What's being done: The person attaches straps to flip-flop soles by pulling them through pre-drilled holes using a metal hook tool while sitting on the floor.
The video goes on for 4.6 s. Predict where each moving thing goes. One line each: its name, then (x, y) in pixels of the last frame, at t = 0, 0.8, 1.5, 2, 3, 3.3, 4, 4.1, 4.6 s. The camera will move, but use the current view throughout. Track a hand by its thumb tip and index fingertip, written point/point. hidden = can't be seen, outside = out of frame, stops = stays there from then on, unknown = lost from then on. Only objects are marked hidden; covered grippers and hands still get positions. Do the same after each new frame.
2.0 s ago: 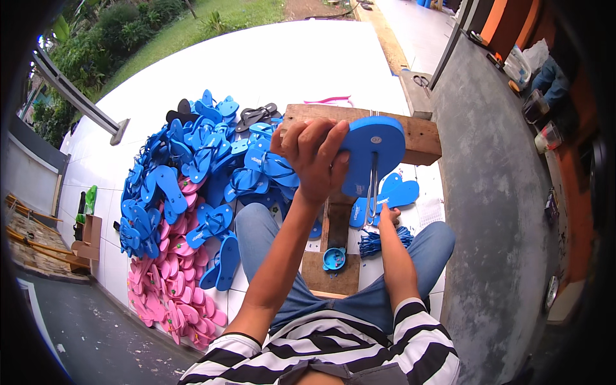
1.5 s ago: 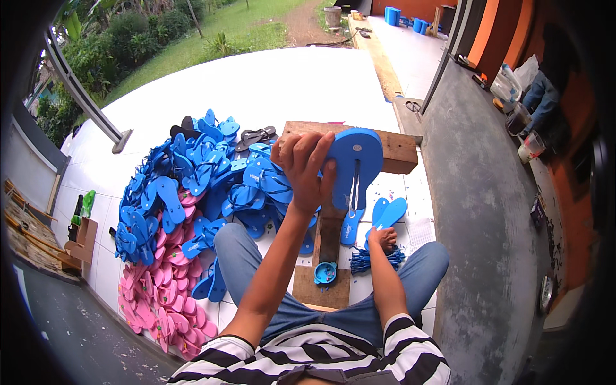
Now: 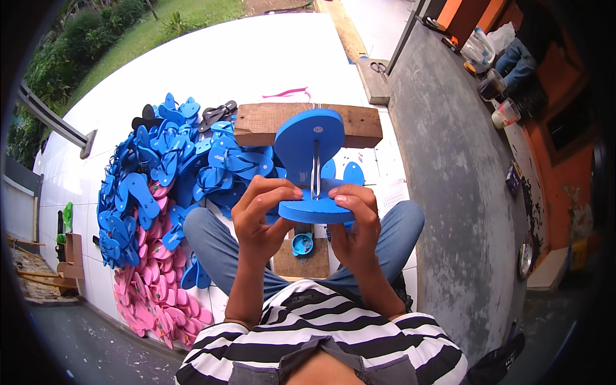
blue flip-flop sole: (316, 204) (314, 157) stops
bundle of blue straps: (348, 228) (348, 228) (348, 228) (348, 228) (352, 223) (353, 220) (335, 224) (333, 223) (324, 222)
white string tie: hidden hidden hidden (353, 221) (351, 216) (350, 205) (334, 210) (333, 213) (330, 217)
left hand: (309, 211)/(296, 192) (305, 139)/(271, 111) (283, 213)/(282, 209) (287, 228)/(287, 227) (311, 240)/(302, 224) (344, 218)/(341, 206) (334, 219)/(324, 205) stops
right hand: (323, 213)/(339, 193) (324, 153)/(374, 129) (325, 210)/(332, 205) (313, 205)/(319, 196) (349, 211)/(349, 221) (346, 206)/(354, 208) (338, 215)/(342, 212) (339, 216)/(342, 216) (340, 220)/(339, 229)

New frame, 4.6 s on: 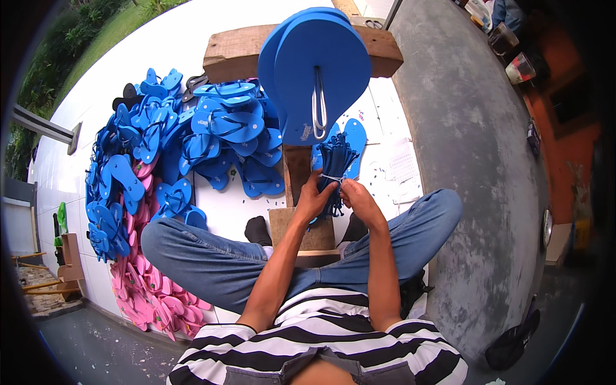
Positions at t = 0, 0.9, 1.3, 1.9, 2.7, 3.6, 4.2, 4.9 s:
bundle of blue straps: (333, 174) (334, 159) (328, 157) (336, 177) (354, 147) (346, 151) (343, 148) (341, 153)
white string tie: (333, 178) (344, 167) (325, 168) (330, 175) (345, 160) (345, 160) (338, 152) (350, 149)
left hand: (335, 183)/(323, 169) (334, 177)/(320, 162) (326, 176)/(314, 161) (331, 179)/(321, 162) (351, 164)/(339, 156) (348, 158)/(339, 150) (342, 158)/(327, 148) (341, 159)/(326, 152)
right hand: (344, 182)/(344, 193) (369, 155)/(363, 158) (331, 166)/(339, 153) (362, 181)/(365, 182) (370, 170)/(376, 175) (349, 179)/(352, 196) (352, 155)/(358, 173) (377, 141)/(385, 147)

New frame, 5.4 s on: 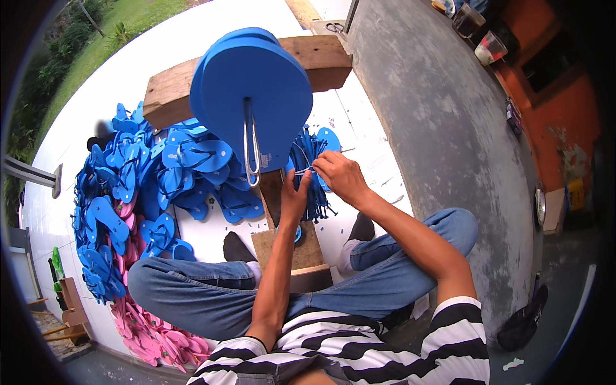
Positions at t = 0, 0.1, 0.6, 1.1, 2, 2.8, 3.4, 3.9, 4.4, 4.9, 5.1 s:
bundle of blue straps: (309, 171) (309, 172) (309, 182) (313, 193) (355, 193) stops
white string tie: (304, 167) (305, 172) (314, 174) (313, 196) (311, 163) stops
blue flip-flop strap: hidden hidden hidden hidden hidden (375, 181) (364, 182) (370, 149) (321, 145) stops
left hand: (308, 172)/(302, 172) (311, 174)/(306, 173) (305, 180)/(309, 173) (290, 180)/(315, 186) (329, 196)/(312, 181) (329, 196)/(324, 187) (328, 201)/(323, 189) (333, 201)/(330, 190) (331, 209)/(324, 197) (332, 212)/(326, 203) (325, 209)/(318, 199)
right hand: (317, 172)/(320, 166) (313, 175)/(319, 170) (335, 157)/(337, 169) (403, 121)/(399, 134) (352, 168)/(376, 139) (380, 186)/(385, 189) (367, 198)/(370, 199) (391, 130)/(394, 135) (378, 174)/(384, 173) (333, 176)/(328, 159) (335, 179)/(332, 171)

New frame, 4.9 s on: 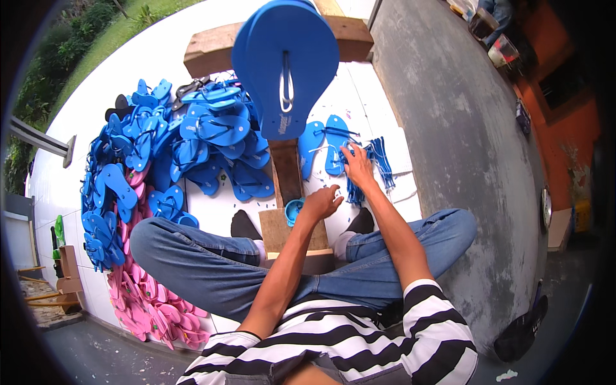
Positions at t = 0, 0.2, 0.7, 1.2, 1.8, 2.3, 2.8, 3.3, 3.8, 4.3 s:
blue flip-flop strap: hidden (355, 159) (368, 130) (339, 170) (342, 205) (348, 212) (347, 193) (369, 177) (346, 176) (352, 182)
left hand: (342, 198)/(337, 189) (335, 195)/(329, 185) (344, 178)/(344, 170) (332, 167)/(333, 168) (340, 226)/(339, 223) (343, 230)/(343, 236) (339, 216)/(336, 206) (363, 231)/(361, 222) unknown
right hand: (347, 166)/(343, 148) (348, 169)/(346, 161) (381, 114)/(383, 117) (346, 154)/(339, 162) (366, 176)/(353, 186) (361, 197)/(350, 198) (355, 174)/(353, 172) (393, 147)/(381, 154) (360, 148)/(355, 156) (361, 156)/(360, 163)

